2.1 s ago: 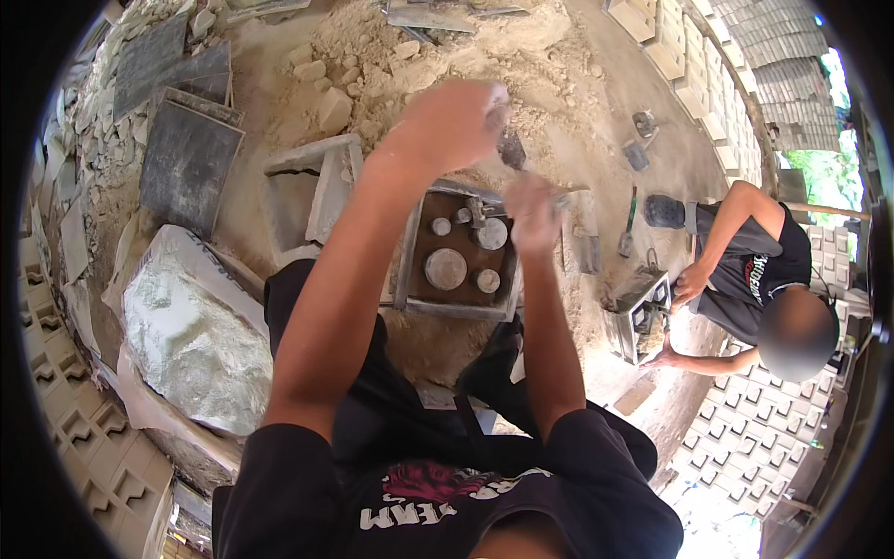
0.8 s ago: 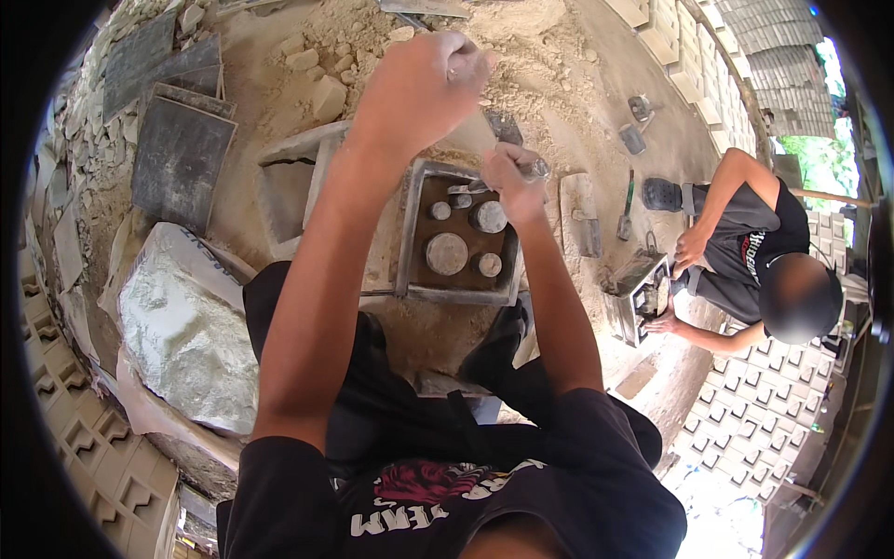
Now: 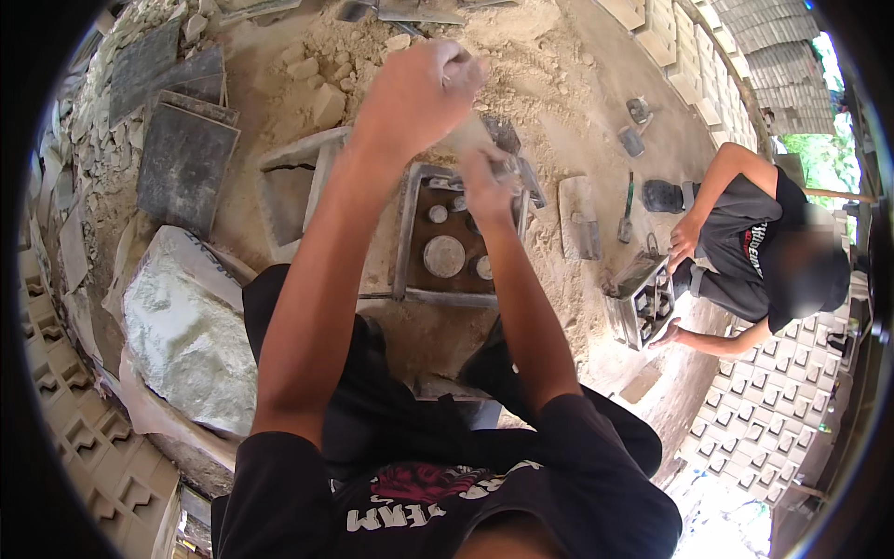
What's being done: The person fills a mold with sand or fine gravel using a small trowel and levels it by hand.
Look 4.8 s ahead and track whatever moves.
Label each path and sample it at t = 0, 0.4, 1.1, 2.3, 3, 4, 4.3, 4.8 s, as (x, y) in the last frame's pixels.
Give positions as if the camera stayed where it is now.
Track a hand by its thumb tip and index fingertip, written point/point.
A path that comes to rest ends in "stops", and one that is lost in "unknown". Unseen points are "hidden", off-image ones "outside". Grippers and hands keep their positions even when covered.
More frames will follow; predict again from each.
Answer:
metal tamping tool with flat head: (478, 175) (470, 169) (477, 172) (542, 207) (542, 203) (551, 227) (553, 237) (552, 243)
left hand: (487, 74)/(458, 70) (482, 67)/(454, 61) (499, 78)/(472, 71) (498, 99)/(473, 93) (506, 107)/(479, 94) (585, 141)/(554, 111) (602, 149)/(573, 120) (607, 145)/(583, 116)
right hand: (481, 145)/(484, 169) (469, 145)/(468, 165) (476, 147)/(479, 169) (563, 180)/(554, 202) (556, 186)/(552, 207) (552, 202)/(544, 217) (545, 206)/(538, 223) (552, 210)/(539, 229)

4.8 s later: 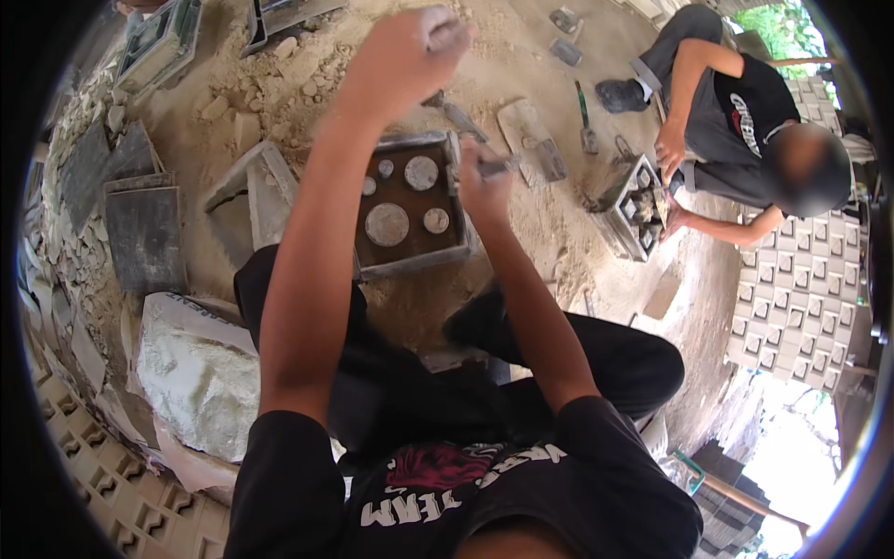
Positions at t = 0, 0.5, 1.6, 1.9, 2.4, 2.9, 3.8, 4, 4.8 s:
metal tamping tool with flat head: (483, 169) (504, 199) (492, 230) (507, 217) (522, 231) (492, 241) (453, 254) (436, 251) (403, 266)
left hand: (475, 41)/(449, 28) (453, 34)/(433, 31) (460, 96)/(445, 94) (454, 84)/(438, 83) (447, 78)/(436, 81) (451, 79)/(439, 81) (434, 100)/(423, 90) (416, 100)/(403, 91) (402, 101)/(390, 98)
right hand: (468, 135)/(465, 160) (485, 169)/(484, 200) (479, 191)/(479, 225) (538, 172)/(522, 203) (613, 207)/(571, 233) (527, 202)/(522, 245) (432, 231)/(452, 260) (413, 234)/(433, 261) (388, 250)/(407, 279)

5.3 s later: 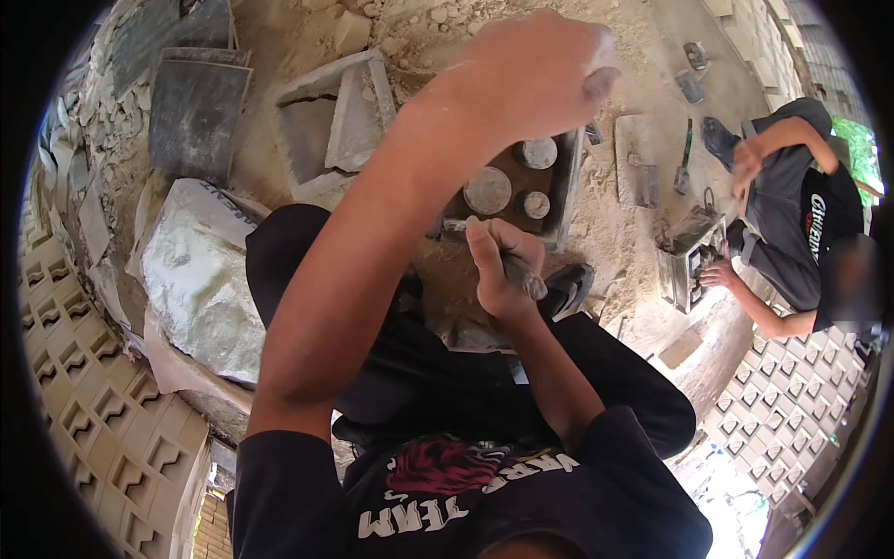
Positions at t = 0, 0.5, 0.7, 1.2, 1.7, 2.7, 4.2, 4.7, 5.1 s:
metal tamping tool with flat head: (500, 254) (498, 245) (526, 222) (500, 224) (493, 212) (499, 69) (509, 163) (506, 207) (520, 218)
left hand: (599, 72)/(570, 56) (600, 30)/(573, 22) (608, 28)/(579, 19) (592, 22)/(560, 13) outside outside outside outside outside
right hand: (477, 227)/(489, 266) (475, 228)/(488, 254) (524, 208)/(516, 225) (494, 205)/(485, 229) (497, 185)/(483, 208) (484, 17)/(474, 62) (489, 108)/(489, 152) (492, 159)/(493, 199) (508, 198)/(510, 229)

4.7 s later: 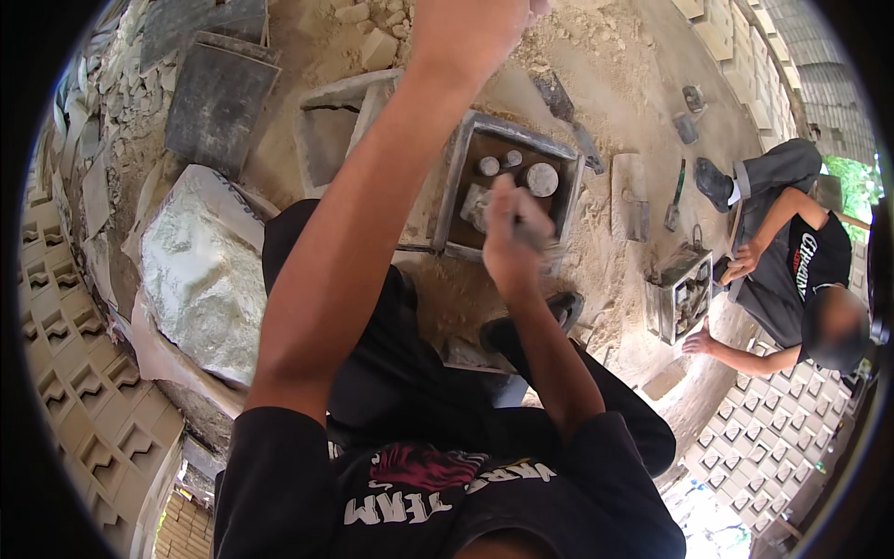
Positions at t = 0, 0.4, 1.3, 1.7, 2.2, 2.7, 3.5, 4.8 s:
metal tamping tool with flat head: (510, 224) (522, 234) (564, 276) (598, 271) (586, 274) (569, 241) (558, 153) (607, 124)
left hand: outside outside (694, 13)/(684, 60) (715, 70)/(691, 108) (707, 92)/(679, 113) (698, 62)/(662, 85) (671, 22)/(652, 55) (632, 11)/(633, 40)
right hand: (501, 178)/(498, 217) (513, 215)/(511, 245) (572, 267)/(561, 285) (633, 256)/(613, 280) (598, 243)/(584, 272) (577, 212)/(565, 227) (556, 109)/(545, 143) (625, 71)/(613, 98)

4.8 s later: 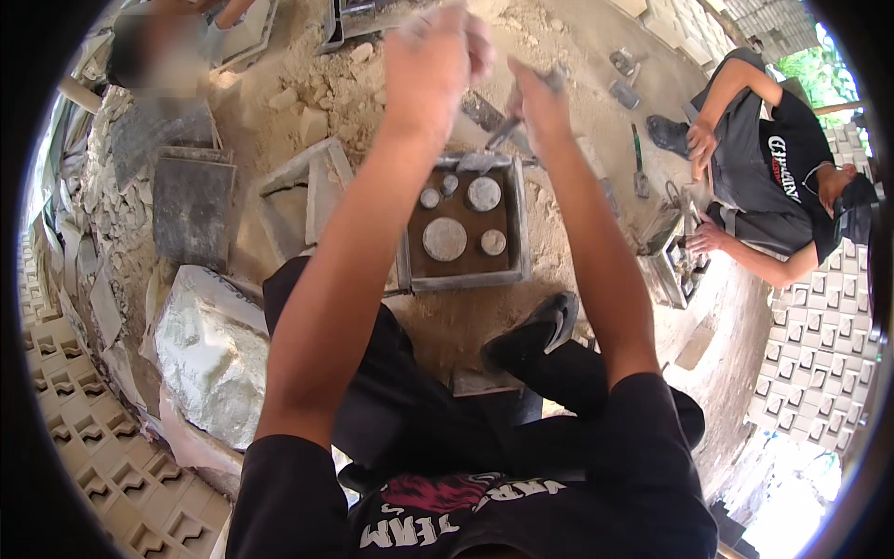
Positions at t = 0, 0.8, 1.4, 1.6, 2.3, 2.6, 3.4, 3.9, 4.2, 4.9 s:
metal tamping tool with flat head: (517, 117) (555, 170) (546, 197) (551, 179) (512, 215) (495, 189) (496, 162) (493, 168) (496, 184) (543, 201)
left hand: (464, 5)/(482, 29) (575, 89)/(546, 102) (582, 99)/(552, 105) (582, 97)/(551, 103) (552, 60)/(516, 79) (532, 38)/(504, 62) (510, 24)/(483, 59) (524, 37)/(497, 70) (519, 42)/(491, 74) (548, 74)/(519, 88)
right hand: (512, 61)/(513, 91) (576, 128)/(551, 161) (545, 150)/(536, 178) (554, 134)/(539, 153) (510, 168)/(499, 200) (495, 150)/(498, 174) (504, 119)/(504, 133) (497, 121)/(491, 144) (514, 137)/(504, 171) (535, 161)/(533, 179)

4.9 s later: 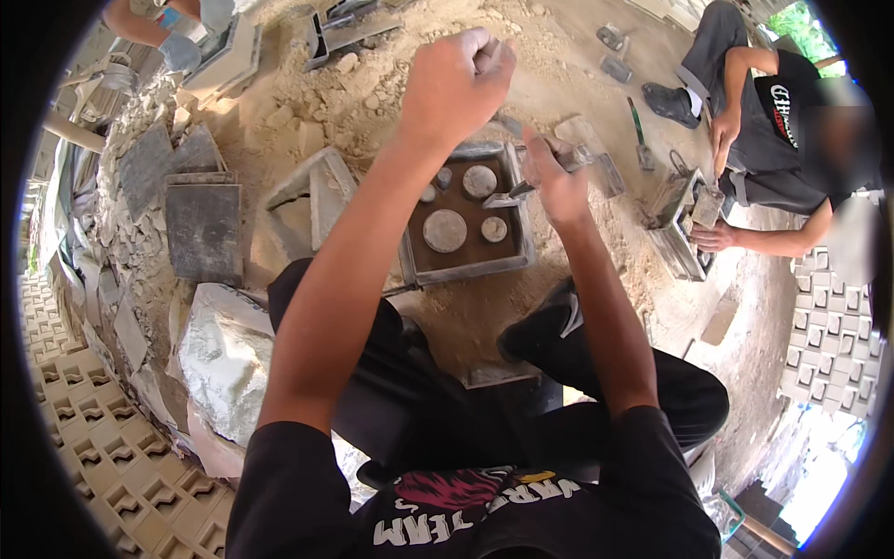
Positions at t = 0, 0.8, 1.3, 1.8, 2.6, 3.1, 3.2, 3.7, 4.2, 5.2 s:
metal tamping tool with flat head: (538, 182) (494, 191) (509, 189) (511, 205) (510, 218) (516, 220) (516, 227) (527, 248) (540, 238) (575, 163)
left hand: (515, 52)/(492, 71) (485, 45)/(469, 64) (480, 51)/(457, 75) (498, 57)/(472, 80) (499, 42)/(478, 58) (491, 42)/(466, 59) (495, 41)/(472, 57) (490, 50)/(471, 61) (500, 63)/(476, 74) (490, 146)/(461, 134)
right hand: (524, 143)/(525, 161) (485, 143)/(494, 172) (497, 152)/(505, 188) (498, 167)/(509, 202) (485, 183)/(494, 217) (497, 182)/(506, 221) (488, 197)/(501, 229) (516, 247)/(540, 258) (525, 241)/(549, 248) (548, 106)/(560, 146)

